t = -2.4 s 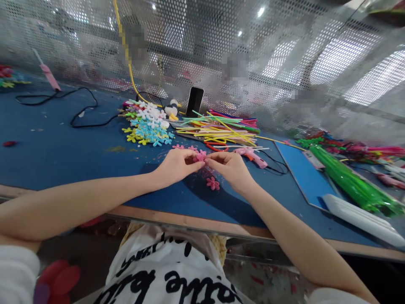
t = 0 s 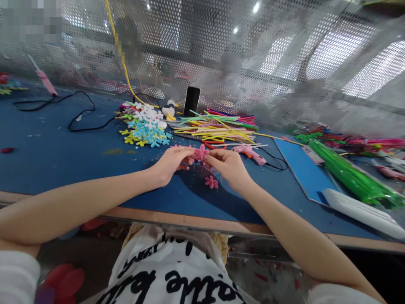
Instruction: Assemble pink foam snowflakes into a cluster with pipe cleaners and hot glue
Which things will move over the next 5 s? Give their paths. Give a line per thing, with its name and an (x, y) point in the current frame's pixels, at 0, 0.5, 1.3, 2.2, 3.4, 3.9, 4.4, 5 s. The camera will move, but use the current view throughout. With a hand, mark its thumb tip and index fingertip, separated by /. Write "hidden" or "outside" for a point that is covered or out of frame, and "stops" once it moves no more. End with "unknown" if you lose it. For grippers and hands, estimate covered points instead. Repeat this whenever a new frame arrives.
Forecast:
left hand: (198, 151)/(197, 155) (200, 154)/(196, 155) (202, 157)/(197, 152) (203, 160)/(200, 162) (202, 159)/(199, 163) (198, 160)/(193, 167) (202, 160)/(195, 167) (201, 157)/(197, 158)
right hand: (203, 157)/(201, 159) (203, 156)/(201, 161) (204, 155)/(203, 165) (205, 153)/(206, 152) (202, 158)/(201, 160) (199, 160)/(201, 165) stops

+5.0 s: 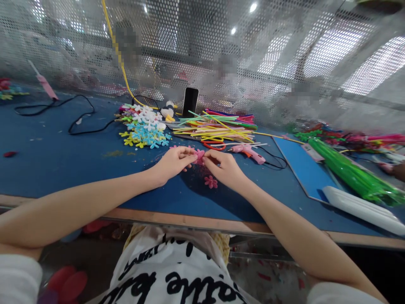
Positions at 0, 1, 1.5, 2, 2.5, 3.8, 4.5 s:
pink foam flower sprig: (200, 157) (200, 157) (199, 155) (198, 158) (197, 169) (209, 156) (199, 153)
left hand: (200, 157)/(196, 159) (201, 160)/(196, 166) (199, 157)/(197, 162) (199, 158)/(193, 165) (196, 169)/(196, 173) (178, 171)/(189, 172) (186, 183)/(193, 182)
right hand: (204, 159)/(203, 165) (199, 162)/(205, 172) (201, 160)/(201, 169) (205, 159)/(203, 166) (202, 164)/(200, 169) (211, 157)/(210, 160) unknown

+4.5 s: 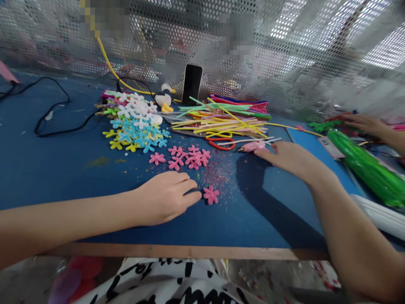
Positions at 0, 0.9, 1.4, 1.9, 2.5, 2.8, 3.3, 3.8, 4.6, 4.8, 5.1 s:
pink foam flower: (211, 195) (196, 185) stops
pink hot glue gun: hidden (234, 145) (226, 161) (225, 160) (224, 160) (223, 160) (223, 160) (222, 160) (224, 160) (226, 160) (228, 160)
left hand: (191, 202)/(199, 198) (195, 223)/(199, 195) (190, 217)/(200, 194) (189, 215)/(193, 192) stops

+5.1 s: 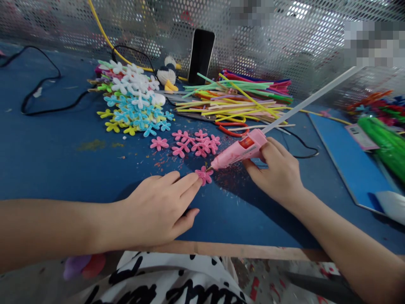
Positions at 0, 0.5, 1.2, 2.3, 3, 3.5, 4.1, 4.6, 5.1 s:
pink foam flower sprig: (214, 143) (214, 143) (214, 143) (218, 143) (219, 171) (214, 174) stops
pink hot glue gun: (242, 148) (247, 145) (263, 140) (264, 144) stops
right hand: (246, 156)/(249, 156) (246, 153)/(255, 155) (265, 148)/(268, 144) (225, 144)/(222, 146) (229, 172)/(219, 170) (224, 175)/(214, 177) (222, 176)/(212, 175) stops

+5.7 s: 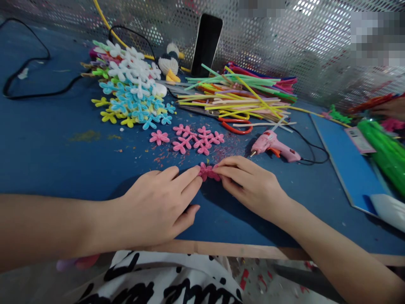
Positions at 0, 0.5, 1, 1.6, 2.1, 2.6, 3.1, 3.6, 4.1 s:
pink foam flower sprig: (215, 173) (223, 174) (223, 174) (221, 178) stops
pink hot glue gun: (270, 143) (270, 143) (267, 142) (273, 130) (239, 140) stops
right hand: (224, 176)/(211, 174) (249, 162)/(235, 158) (272, 152)/(278, 157) (266, 147)/(280, 149) (241, 154)/(244, 143) (241, 155)/(241, 145) (243, 153)/(239, 145) (247, 151)/(239, 145) (249, 150)/(241, 140)

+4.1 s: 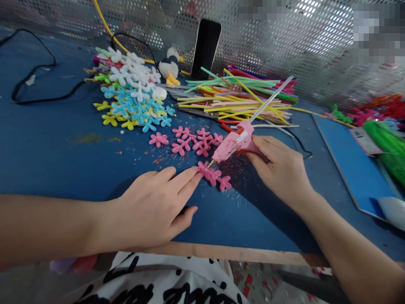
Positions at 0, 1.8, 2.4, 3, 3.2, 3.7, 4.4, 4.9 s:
pink hot glue gun: (237, 141) (266, 135) (275, 132) stops
branched pink foam flower strand: (202, 142) (202, 142) (200, 141) (212, 132) (209, 138) (185, 156) (183, 164) (184, 164)
red-handled scissors: (226, 123) (226, 123) (226, 123) (226, 123) (226, 123) (226, 123) (228, 117) (225, 102)
small pink foam snowflake piece: (217, 139) (217, 139) (222, 133) (232, 122) (231, 138) (215, 139) stops
left hand: (192, 204)/(201, 177) (193, 205)/(202, 177) (193, 207)/(202, 177) (196, 191)/(202, 169) (197, 164)/(204, 155) (185, 143)/(187, 158) (189, 152)/(189, 164) (190, 153)/(190, 165)
right hand: (248, 152)/(240, 142) (270, 140)/(274, 134) (203, 141)/(201, 129) (223, 134)/(233, 138) (221, 147)/(233, 155) (223, 145)/(221, 148) (237, 120)/(238, 119) (235, 100)/(231, 95)

